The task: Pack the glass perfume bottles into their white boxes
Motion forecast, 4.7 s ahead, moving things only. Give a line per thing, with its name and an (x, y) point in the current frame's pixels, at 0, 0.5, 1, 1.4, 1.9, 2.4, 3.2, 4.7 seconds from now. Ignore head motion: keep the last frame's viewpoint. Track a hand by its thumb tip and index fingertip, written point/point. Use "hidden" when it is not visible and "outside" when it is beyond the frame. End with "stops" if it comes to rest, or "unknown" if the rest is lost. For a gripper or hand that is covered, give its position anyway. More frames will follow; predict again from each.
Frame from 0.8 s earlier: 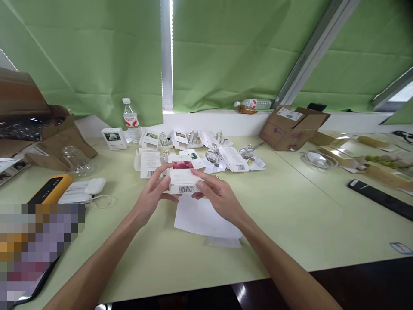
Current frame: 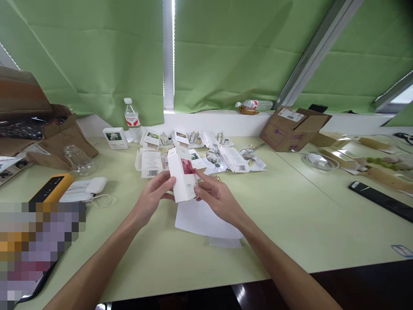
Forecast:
white perfume box with pink flower picture: (183, 175) (180, 179) (185, 180) (181, 184) (168, 206) (153, 219) (147, 220) (147, 220)
white folding cardboard insert: (206, 220) (206, 220) (206, 220) (206, 220) (206, 220) (206, 220) (205, 218) (170, 182)
left hand: (175, 177)/(182, 170) (180, 182)/(178, 166) (179, 180)/(180, 171) (176, 178)/(181, 173) (166, 193)/(168, 173) (152, 200)/(155, 196) (143, 203)/(140, 197) (150, 170)/(151, 170)
right hand: (197, 188)/(195, 167) (191, 200)/(187, 173) (193, 194)/(182, 187) (195, 188)/(187, 192) (199, 187)/(191, 189) (199, 189)/(192, 191) (195, 205)/(211, 217) (195, 191)/(195, 172)

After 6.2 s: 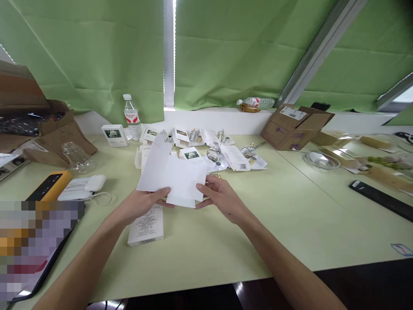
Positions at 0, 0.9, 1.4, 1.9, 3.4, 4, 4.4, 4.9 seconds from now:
white folding cardboard insert: (174, 176) (197, 181) (195, 183) (195, 183) (190, 180) (191, 180) (190, 181) (178, 172)
left hand: (171, 188)/(172, 186) (190, 206)/(182, 170) (185, 189)/(187, 177) (188, 194)/(193, 187) (180, 183)/(190, 186) (182, 185)/(191, 188) (184, 185)/(191, 191) (173, 176)/(179, 180)
right hand: (197, 184)/(190, 179) (199, 191)/(199, 196) (196, 191)/(194, 192) (197, 191)/(197, 195) (203, 177)/(202, 195) (204, 177)/(201, 193) (204, 177)/(201, 193) (202, 182)/(197, 168)

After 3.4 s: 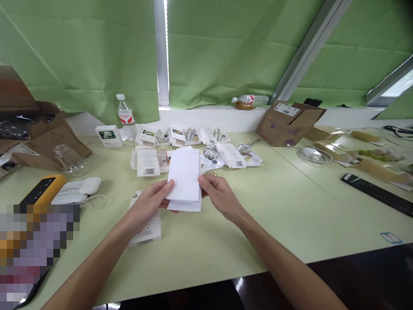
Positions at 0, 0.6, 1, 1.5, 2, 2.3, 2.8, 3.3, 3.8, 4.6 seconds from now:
white folding cardboard insert: (185, 179) (185, 179) (185, 180) (173, 171) (176, 171) (181, 169) (178, 165) (179, 169) (188, 176) (186, 180)
left hand: (175, 182)/(186, 184) (178, 184)/(187, 187) (179, 185)/(187, 190) (169, 175)/(175, 179) (171, 176)/(176, 179) (175, 180)/(179, 179) (175, 181)/(177, 170) (174, 186)/(180, 175) (166, 177)/(171, 174) (145, 192)/(140, 189)
right hand: (199, 176)/(198, 193) (199, 175)/(197, 192) (199, 176)/(197, 192) (197, 180)/(193, 166) (188, 199)/(185, 168) (189, 193)/(186, 170) (192, 189)/(199, 158) (190, 189)/(185, 180) (193, 183)/(189, 179) (191, 186)/(188, 184)

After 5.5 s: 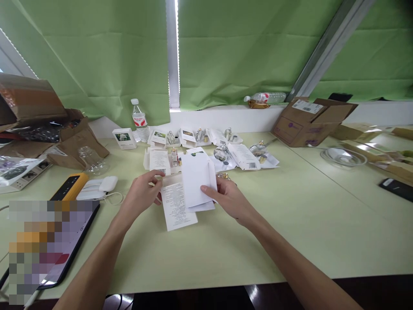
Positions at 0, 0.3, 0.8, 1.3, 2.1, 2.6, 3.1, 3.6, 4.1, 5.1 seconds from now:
white perfume box with pink flower picture: (177, 204) (178, 198) (177, 186) (178, 187) (185, 190) (192, 190) (195, 191) (198, 197) stops
white folding cardboard insert: (198, 182) (199, 181) (199, 180) (199, 181) (202, 175) (217, 165) (234, 162) (221, 169) stops
left hand: (163, 182)/(166, 178) (164, 176)/(166, 170) (167, 176)/(167, 165) (170, 177)/(169, 167) (181, 182)/(178, 172) (185, 187)/(182, 173) (187, 191)/(185, 175) (190, 194)/(190, 176) (192, 197)/(193, 181) (191, 194)/(191, 172)
right hand: (203, 187)/(200, 186) (204, 186)/(202, 187) (205, 184)/(202, 184) (205, 185)/(202, 185) (209, 181)/(208, 182) (219, 172)/(219, 173) (223, 170)/(224, 165) (215, 181)/(215, 184) (215, 178)/(217, 191) (217, 177)/(218, 185)

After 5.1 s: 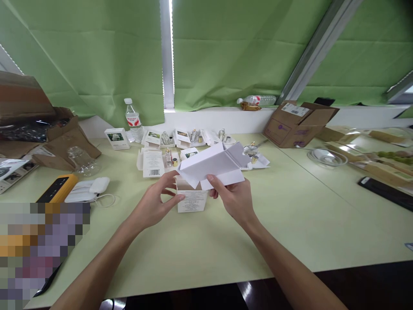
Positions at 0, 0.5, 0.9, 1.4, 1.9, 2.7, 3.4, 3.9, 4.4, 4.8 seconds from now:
white folding cardboard insert: (214, 166) (213, 166) (212, 166) (211, 166) (211, 165) (210, 167) (204, 171) (203, 172) stops
right hand: (209, 177)/(211, 184) (210, 177)/(211, 185) (209, 177)/(210, 184) (209, 177)/(210, 185) (208, 177)/(209, 185) (207, 178)/(207, 183) (203, 185)/(204, 185) (202, 183)/(203, 183) stops

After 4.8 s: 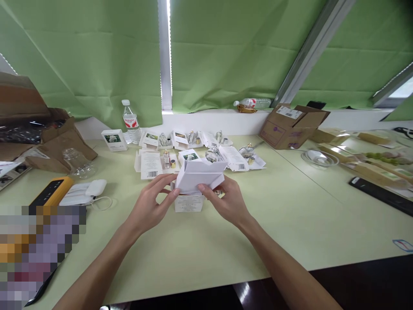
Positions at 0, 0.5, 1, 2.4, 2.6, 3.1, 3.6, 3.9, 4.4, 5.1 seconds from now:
white folding cardboard insert: (200, 177) (198, 177) (195, 179) (194, 182) (194, 182) (193, 182) (193, 183) (192, 184) stops
left hand: (178, 190)/(183, 178) (178, 192)/(183, 179) (178, 191)/(183, 179) (178, 192)/(183, 180) (179, 193)/(183, 180) (180, 193)/(183, 181) (183, 197)/(182, 182) stops
right hand: (200, 186)/(199, 184) (203, 184)/(202, 176) (203, 184)/(201, 178) (204, 185)/(202, 174) (205, 185)/(203, 172) (205, 184)/(202, 176) (205, 185)/(202, 179) (205, 185)/(202, 182) (205, 185)/(205, 189) (203, 190)/(202, 191)

